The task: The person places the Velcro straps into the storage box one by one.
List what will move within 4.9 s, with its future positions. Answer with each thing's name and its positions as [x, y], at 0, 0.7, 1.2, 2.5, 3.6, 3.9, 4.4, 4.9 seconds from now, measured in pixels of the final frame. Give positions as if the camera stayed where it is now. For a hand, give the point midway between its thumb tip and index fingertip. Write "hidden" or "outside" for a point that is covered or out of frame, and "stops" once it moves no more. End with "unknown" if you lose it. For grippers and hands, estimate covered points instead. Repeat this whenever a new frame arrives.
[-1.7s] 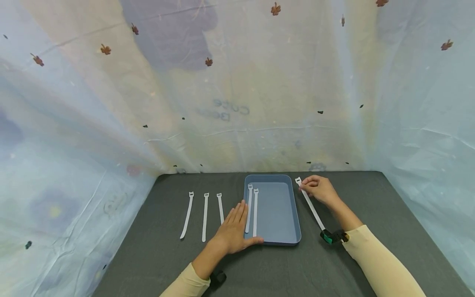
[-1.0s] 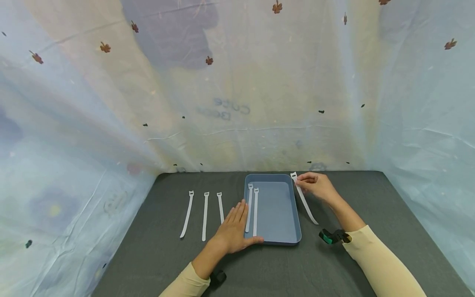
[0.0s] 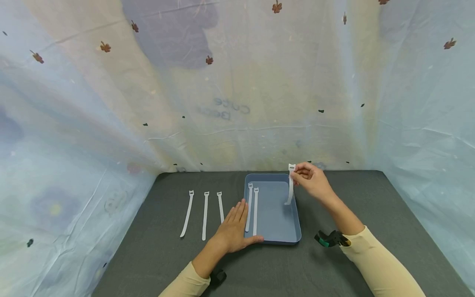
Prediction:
white Velcro strap: [291, 186] [276, 201] [270, 202] [267, 206] [263, 209] stops
right hand: [289, 175] [274, 187] [269, 187] [265, 187] stops

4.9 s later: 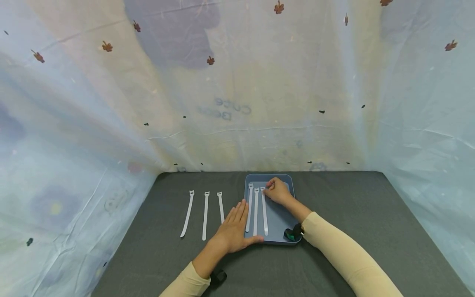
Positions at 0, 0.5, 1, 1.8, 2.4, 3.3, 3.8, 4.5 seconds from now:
right hand: [263, 189] [265, 186] [273, 188] [284, 206] [282, 218] [281, 222] unknown

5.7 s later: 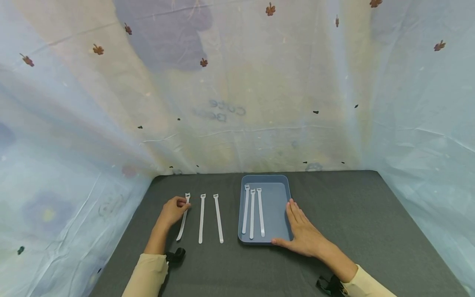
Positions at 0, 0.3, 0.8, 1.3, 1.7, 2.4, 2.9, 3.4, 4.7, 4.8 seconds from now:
white Velcro strap: [185, 217] [184, 217] [184, 217] [184, 217] [183, 217] [182, 217] [183, 217] [197, 211] [237, 202] [240, 202]
left hand: [184, 204] [184, 205] [183, 206] [183, 207] [184, 209] [184, 209] [187, 206] [197, 198] [234, 188] [237, 188]

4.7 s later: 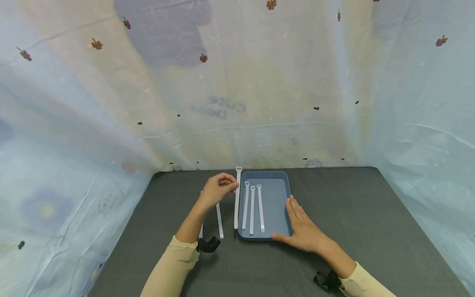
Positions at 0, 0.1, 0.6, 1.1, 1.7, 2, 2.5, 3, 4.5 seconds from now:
white Velcro strap: [237, 198] [240, 198] [256, 200] [267, 199] [275, 200] [277, 202] [280, 204] [284, 206] [284, 207]
left hand: [234, 184] [237, 184] [254, 185] [264, 184] [272, 187] [274, 188] [277, 192] [280, 195] [276, 192]

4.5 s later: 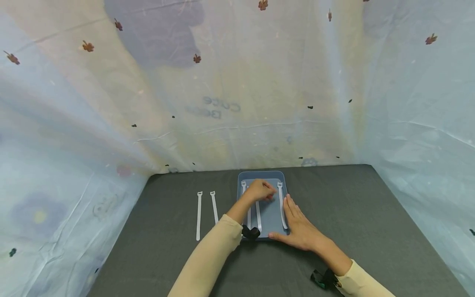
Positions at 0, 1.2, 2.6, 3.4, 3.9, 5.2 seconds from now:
left hand: [272, 192] [241, 189] [202, 200] [195, 203] stops

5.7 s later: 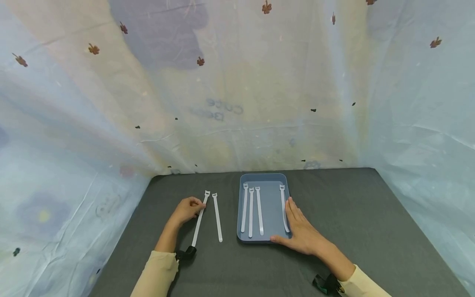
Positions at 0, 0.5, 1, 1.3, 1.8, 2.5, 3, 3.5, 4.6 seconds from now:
white Velcro strap: [200, 218] [203, 213] [212, 206] [218, 207] [231, 203] [251, 203] [270, 205] [275, 206] [276, 208]
left hand: [200, 207] [205, 201] [213, 198] [219, 197] [228, 194] [248, 186] [267, 191] [272, 193] [272, 195]

